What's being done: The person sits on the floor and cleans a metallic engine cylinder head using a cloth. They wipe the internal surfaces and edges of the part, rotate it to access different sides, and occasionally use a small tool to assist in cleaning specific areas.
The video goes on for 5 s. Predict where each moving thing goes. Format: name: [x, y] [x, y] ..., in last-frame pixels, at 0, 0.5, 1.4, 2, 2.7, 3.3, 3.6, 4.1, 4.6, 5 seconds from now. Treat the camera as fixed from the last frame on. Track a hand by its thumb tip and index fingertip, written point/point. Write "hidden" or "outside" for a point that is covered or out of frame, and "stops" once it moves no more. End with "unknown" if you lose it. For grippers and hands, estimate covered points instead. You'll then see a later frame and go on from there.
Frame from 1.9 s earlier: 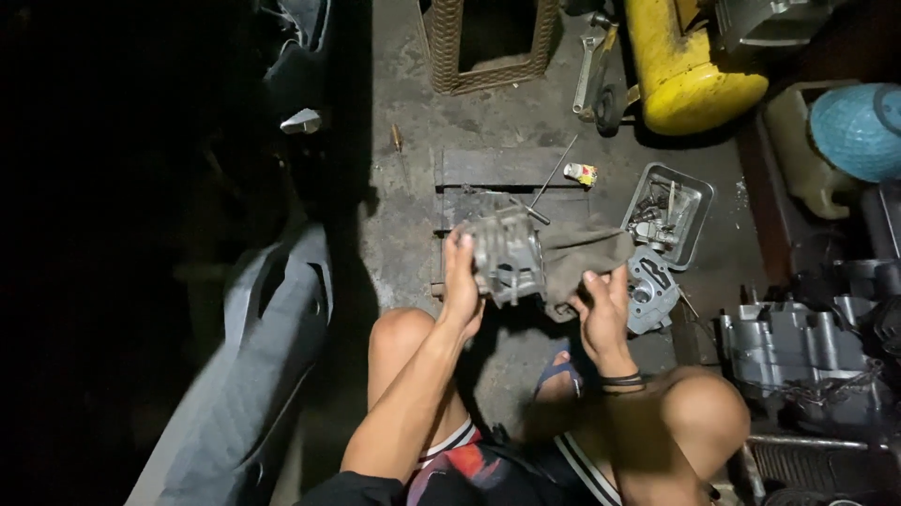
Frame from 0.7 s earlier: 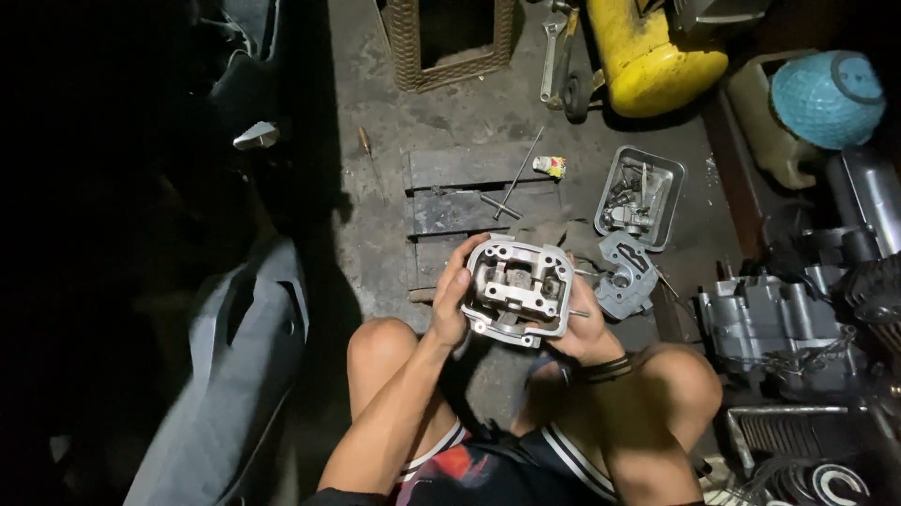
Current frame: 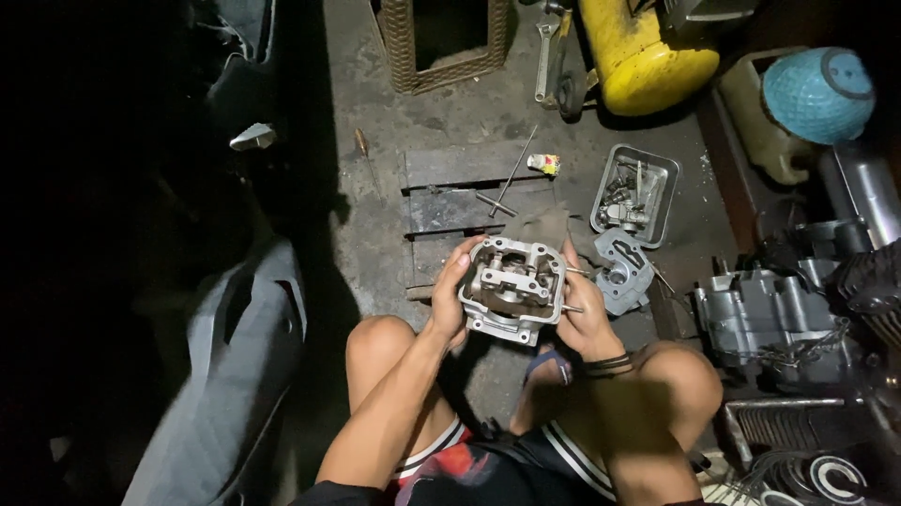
metal engine cylinder head: [514, 288] [523, 291] [461, 247] [433, 237] [451, 242] [480, 238] [475, 237] stops
grey cleaning cloth: [542, 229] [551, 229] [550, 258] [530, 246] [538, 266] [553, 258] [532, 239] [537, 231] [539, 233] [575, 244]
left hand: [466, 258]/[483, 237] [481, 280]/[489, 240] [414, 244]/[417, 229] [389, 246]/[407, 234] [410, 263]/[389, 229] [443, 255]/[421, 226] [444, 245]/[427, 223] [450, 245]/[445, 228] [453, 249]/[437, 223] [451, 251]/[427, 216]
right hand: [559, 261]/[563, 238] [572, 252]/[578, 228] [590, 237]/[591, 216] [544, 228]/[548, 216] [484, 319]/[465, 291] [453, 323]/[445, 250] [461, 311]/[451, 244] [453, 315]/[448, 225] [466, 318]/[447, 236] [468, 318]/[446, 242]

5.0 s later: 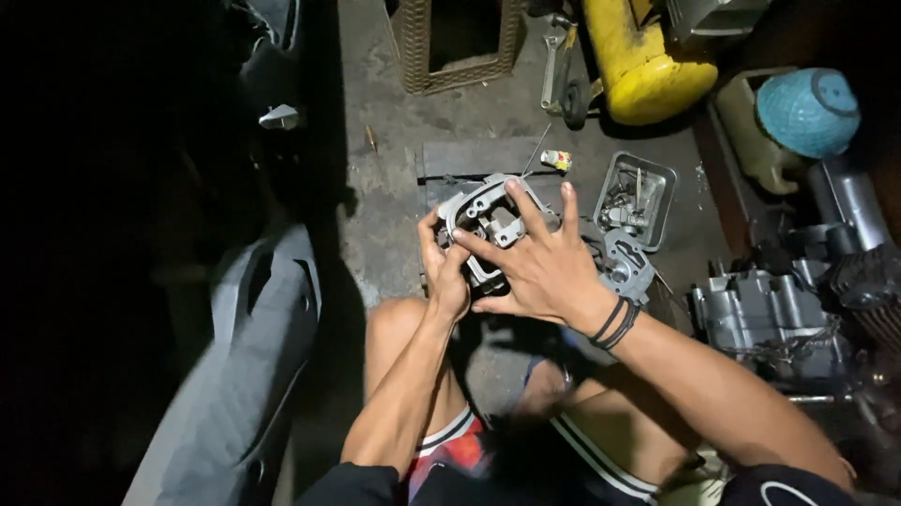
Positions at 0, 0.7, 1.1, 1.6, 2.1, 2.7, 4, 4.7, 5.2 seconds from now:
grey cleaning cloth: [584, 236] [594, 236] [594, 238] [596, 253] [596, 256] [598, 248] [577, 253] [571, 252] [558, 256]
left hand: [463, 245]/[441, 211] [466, 248]/[444, 214] [470, 246]/[444, 211] [464, 249]/[440, 216] [464, 249]/[440, 215] [464, 250]/[441, 220] [444, 249]/[431, 214] [437, 249]/[432, 214] [469, 256]/[433, 220]
right hand: [480, 307]/[462, 231] [484, 303]/[462, 242] [485, 293]/[464, 238] [480, 300]/[465, 235] [478, 299]/[465, 233] [480, 292]/[466, 236] [614, 230]/[621, 201] [602, 208]/[609, 200] [590, 256]/[588, 233]

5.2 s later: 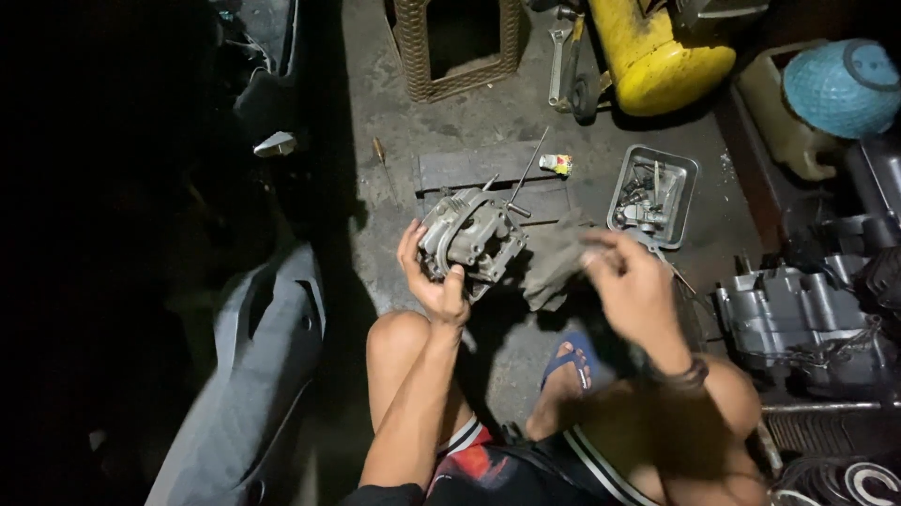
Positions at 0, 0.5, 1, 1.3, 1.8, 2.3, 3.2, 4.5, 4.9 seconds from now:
metal engine cylinder head: [470, 242] [485, 248] [488, 250] [494, 251] [508, 256] [528, 248] [541, 252] [515, 254] [514, 257]
grey cleaning cloth: [556, 263] [530, 292] [526, 305] [575, 252] [551, 302] [555, 311] [566, 295] [576, 245] [575, 252]
left hand: [462, 266]/[425, 230] [485, 285]/[449, 248] [493, 286]/[469, 249] [500, 282]/[478, 244] [507, 293]/[494, 245] [502, 284]/[478, 221] [520, 289]/[497, 226] [523, 272]/[485, 231] [522, 274]/[487, 233]
right hand: [589, 262]/[587, 238] [562, 255]/[548, 211] [534, 282]/[543, 230] [524, 283]/[549, 230] [570, 269]/[568, 225] [612, 264]/[579, 222] [621, 265]/[611, 226] [525, 320]/[535, 258] [547, 313]/[551, 242]

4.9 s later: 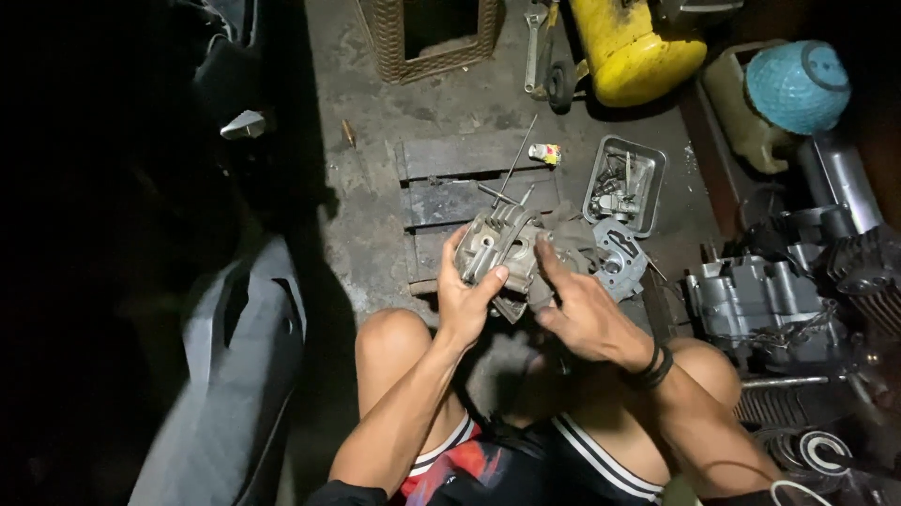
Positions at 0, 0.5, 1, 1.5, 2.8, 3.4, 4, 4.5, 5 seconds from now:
metal engine cylinder head: [503, 254] [511, 267] [512, 281] [514, 283] [520, 276] [510, 261] [513, 266] [521, 272] [522, 282]
grey cleaning cloth: [567, 249] [546, 319] [546, 332] [548, 333] [565, 306] [574, 242] [554, 301] [552, 324] [557, 330]
left hand: [512, 272]/[474, 229] [512, 313]/[476, 231] [500, 321]/[470, 244] [502, 327]/[472, 249] [525, 310]/[480, 243] [512, 293]/[467, 236] [520, 303]/[480, 237] [506, 306]/[479, 238] [524, 326]/[481, 250]
right hand: [543, 313]/[540, 238] [620, 296]/[581, 241] [637, 293]/[580, 247] [638, 289]/[576, 250] [600, 324]/[615, 262] [550, 325]/[574, 248] [587, 301]/[576, 245] [634, 295]/[588, 253] [672, 293]/[583, 256]

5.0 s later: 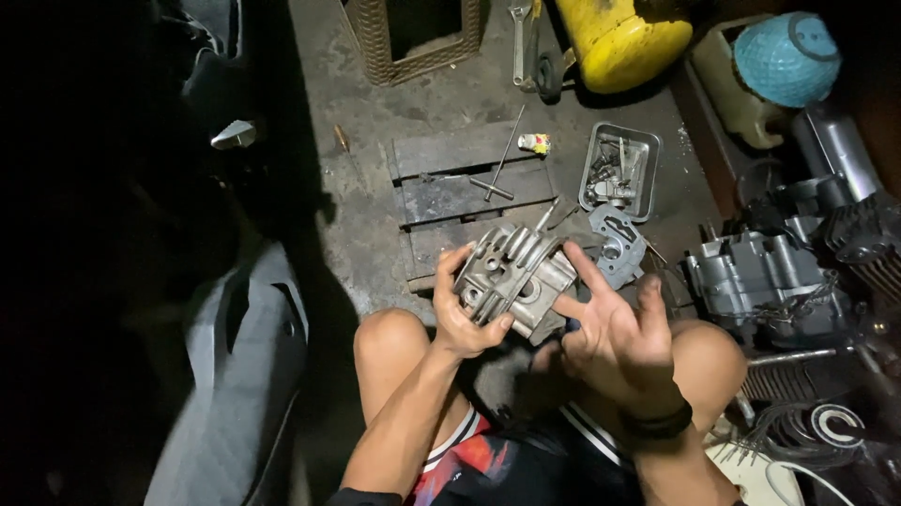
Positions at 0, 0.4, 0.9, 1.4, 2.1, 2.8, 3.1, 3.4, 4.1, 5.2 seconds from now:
metal engine cylinder head: [514, 277] [516, 279] [516, 269] [489, 251] [465, 239] [461, 244] [466, 249] [468, 251] [435, 239] [451, 241]
grey cleaning cloth: [550, 322] [547, 326] [556, 302] [556, 246] [549, 253] [581, 234] [588, 231] [585, 217] [544, 259] [526, 248]
left hand: [518, 320]/[472, 247] [516, 319]/[473, 246] [518, 304]/[475, 239] [490, 269]/[452, 229] [424, 244]/[424, 229] [405, 248]/[441, 220] [407, 253]/[441, 225] [405, 252]/[439, 229] [403, 256]/[391, 239] [475, 267]/[411, 239]
right hand: [661, 279]/[573, 247] [639, 279]/[576, 240] [603, 313]/[606, 248] [513, 303]/[539, 223] [590, 239]/[589, 210] [648, 197]/[656, 181] [647, 199]/[688, 172] [652, 186]/[625, 175] [521, 296]/[522, 291] [473, 295]/[481, 295]

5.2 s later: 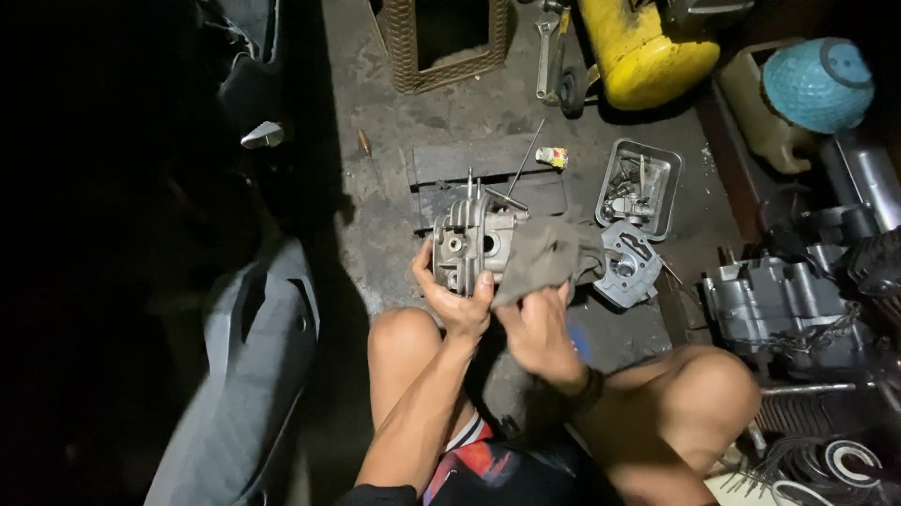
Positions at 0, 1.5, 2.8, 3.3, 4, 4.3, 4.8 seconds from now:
metal engine cylinder head: [474, 245] [482, 251] [568, 257] stops
grey cleaning cloth: [549, 256] [621, 203] [623, 246] [616, 238] [611, 241] [611, 242] [639, 229]
small black-handled metal tool: hidden hidden hidden [432, 187] [428, 181] [460, 171] [460, 171]
left hand: [497, 271]/[436, 241] [422, 254]/[425, 241] [444, 229]/[436, 234] [419, 187]/[417, 189] [408, 207]/[396, 194] [404, 163]/[407, 153] [522, 237]/[563, 152]
right hand: [493, 299]/[502, 300] [676, 192]/[645, 222] [614, 269]/[631, 249] [604, 248]/[620, 231] [594, 256]/[614, 238] [595, 268]/[606, 236] [703, 258]/[629, 192]

